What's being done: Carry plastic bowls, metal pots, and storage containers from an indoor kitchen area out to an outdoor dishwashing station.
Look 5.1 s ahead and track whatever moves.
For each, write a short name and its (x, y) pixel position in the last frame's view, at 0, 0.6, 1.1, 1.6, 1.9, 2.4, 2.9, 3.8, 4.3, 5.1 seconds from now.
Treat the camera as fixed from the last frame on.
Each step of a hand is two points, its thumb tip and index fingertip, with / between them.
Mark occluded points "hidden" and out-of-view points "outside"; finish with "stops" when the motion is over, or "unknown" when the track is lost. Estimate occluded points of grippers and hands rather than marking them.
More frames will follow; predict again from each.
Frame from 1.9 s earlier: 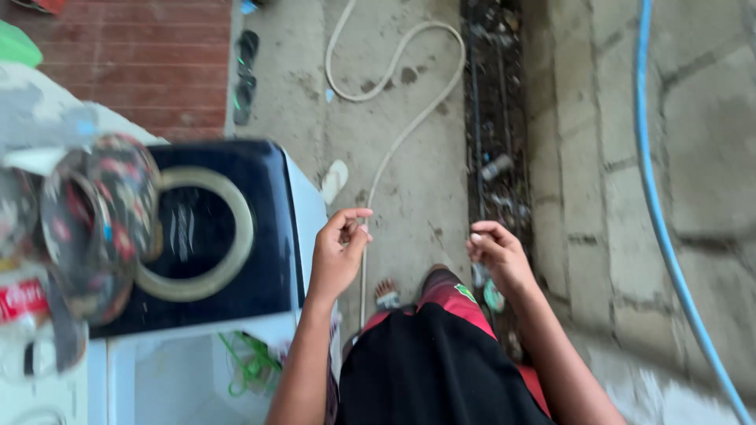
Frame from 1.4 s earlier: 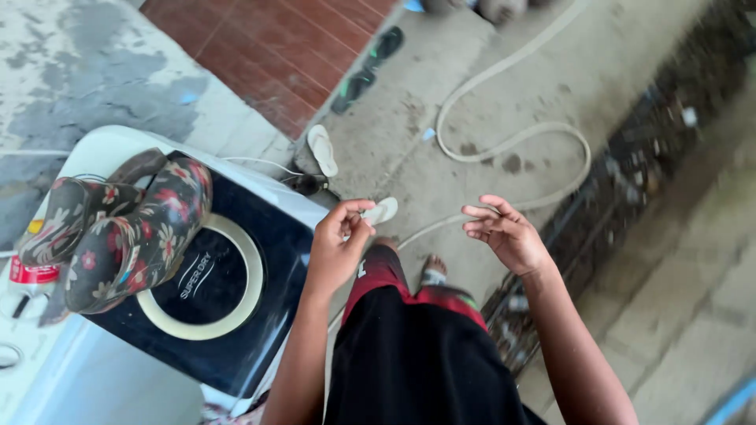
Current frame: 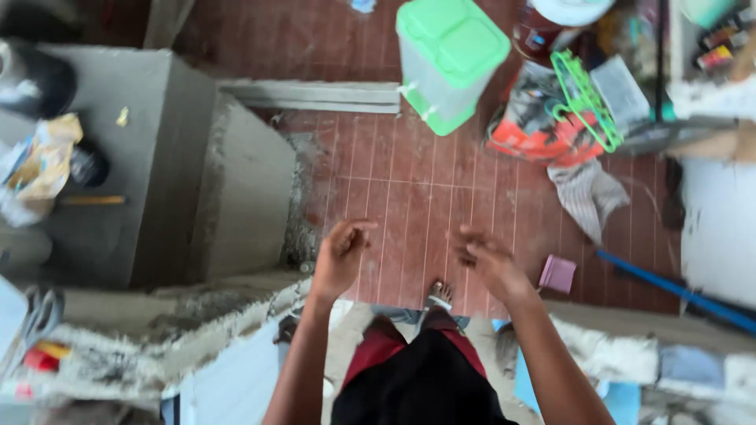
left hand: (365, 234)/(373, 223) (285, 137)/(285, 127) (237, 12)/(240, 7) outside outside outside outside outside outside outside
right hand: (472, 242)/(463, 227) (365, 98)/(353, 88) outside outside outside outside outside outside outside outside

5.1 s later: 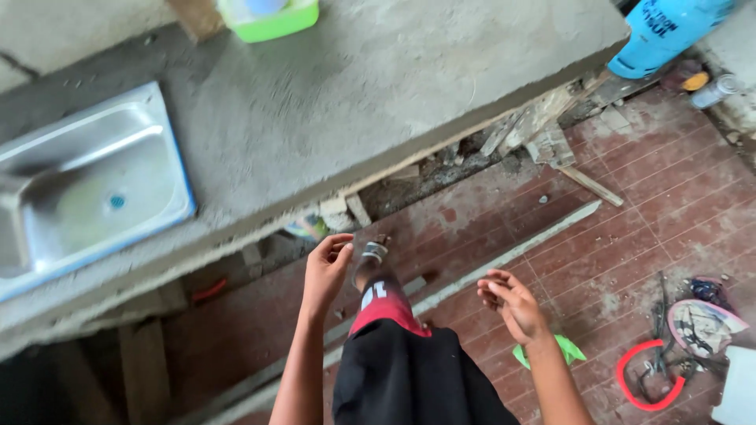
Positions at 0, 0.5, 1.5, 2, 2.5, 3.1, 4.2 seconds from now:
pink ice tray with crumpled white wrapper: hidden outside outside outside outside (201, 69) (208, 85)
round plastic ice cream tub: (262, 6) (262, 6) (262, 6) (262, 6) (262, 6) (262, 6) outside
left hand: (351, 246)/(353, 239) (306, 83)/(309, 81) outside/(230, 10) (217, 11)/(225, 14) (200, 26)/(206, 25) (187, 121)/(194, 119) (202, 130)/(209, 129)
right hand: (494, 285)/(490, 275) (463, 181)/(463, 175) (461, 94)/(454, 91) (447, 40)/(437, 40) (401, 36)/(394, 38) (328, 17)/(325, 17) outside

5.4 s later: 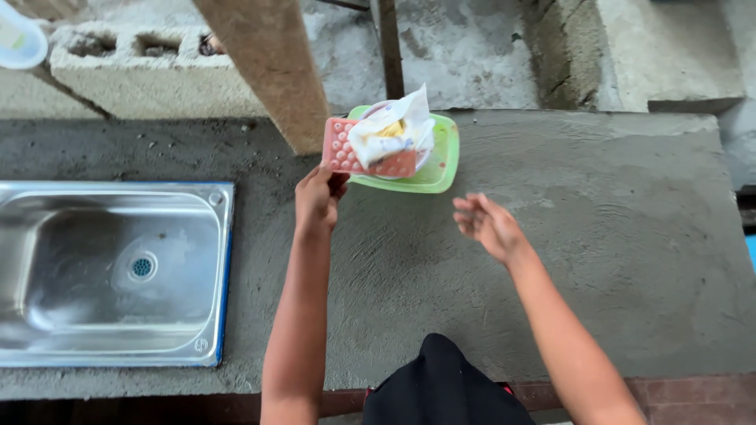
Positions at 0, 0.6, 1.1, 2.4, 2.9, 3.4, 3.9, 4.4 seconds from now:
pink ice tray with crumpled white wrapper: (374, 143) (391, 134) (399, 136) hidden hidden hidden hidden hidden
left hand: (325, 164)/(334, 162) (345, 153)/(349, 156) (429, 236)/(418, 230) (671, 384)/(661, 374) outside outside outside outside
right hand: (484, 199)/(469, 201) (559, 326)/(545, 311) (565, 365)/(560, 363) outside outside outside outside outside

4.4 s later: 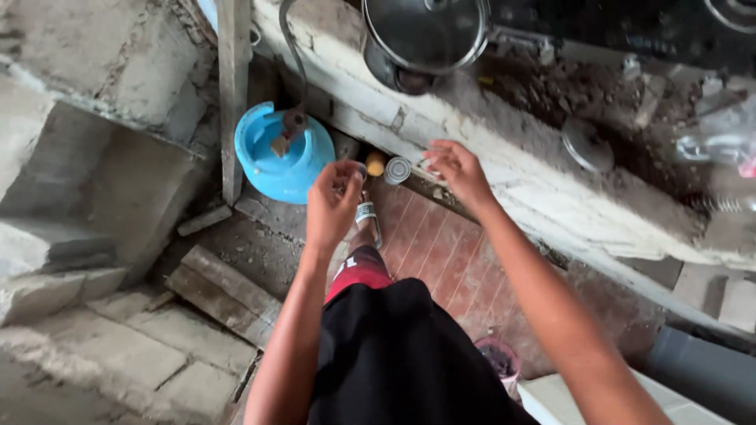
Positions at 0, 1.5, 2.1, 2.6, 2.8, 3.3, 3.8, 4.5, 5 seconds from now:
metal pot with glass lid and black handles: (423, 33) (425, 46) (429, 46) (422, 46) (421, 50) (419, 54) (415, 54) (411, 73) (371, 130)
left hand: (358, 173)/(357, 165) (403, 76)/(389, 78) (391, 84)/(378, 84) (397, 72)/(392, 83) (392, 71)/(391, 81) (400, 78)/(402, 91) (396, 63)/(402, 80) (356, 75)/(359, 92) (320, 120)/(328, 137)
right hand: (433, 156)/(429, 141) (474, 52)/(471, 63) (475, 52)/(476, 59) (459, 66)/(460, 77) (489, 57)/(490, 61) outside outside outside (425, 59)/(433, 47)

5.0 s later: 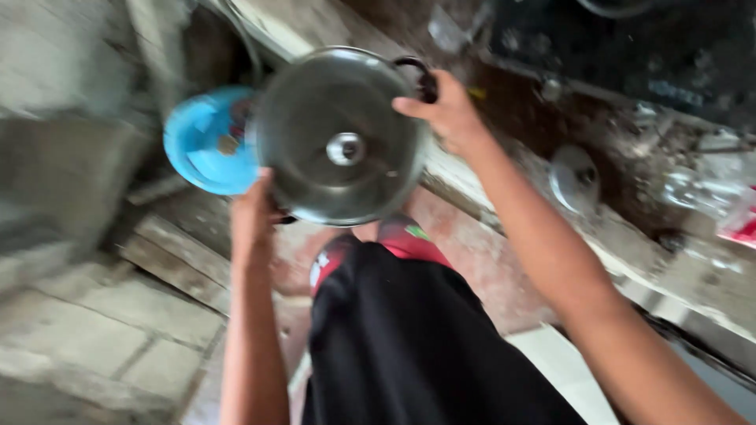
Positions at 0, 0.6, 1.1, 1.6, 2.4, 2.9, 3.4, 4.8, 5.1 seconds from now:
metal pot with glass lid and black handles: (340, 137) (352, 220) (304, 380) outside outside outside outside outside outside
left hand: (265, 171)/(276, 189) (314, 285)/(328, 285) outside outside outside outside outside outside outside
right hand: (400, 103)/(413, 78) (382, 161)/(384, 140) (290, 324)/(284, 305) outside outside outside outside outside outside

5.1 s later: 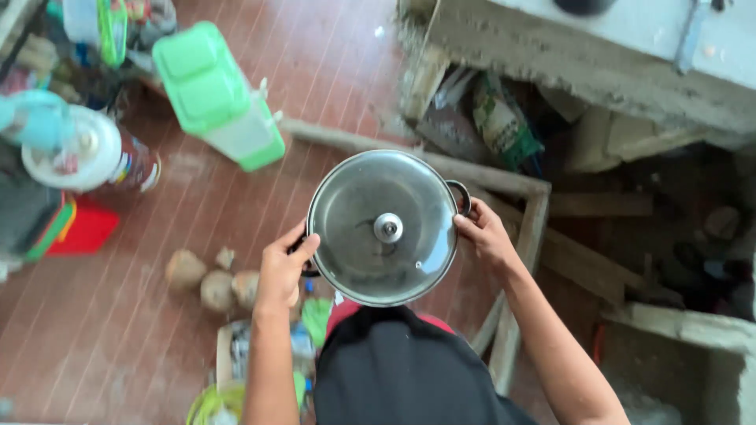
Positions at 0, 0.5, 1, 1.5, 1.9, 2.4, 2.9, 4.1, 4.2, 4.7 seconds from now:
metal pot with glass lid and black handles: (383, 228) (333, 37) outside outside outside outside outside outside outside outside
left hand: (317, 240)/(314, 219) (264, 27)/(269, 21) outside outside outside outside outside outside outside outside
right hand: (457, 220)/(454, 205) (407, 38)/(409, 30) outside outside outside outside outside outside outside outside

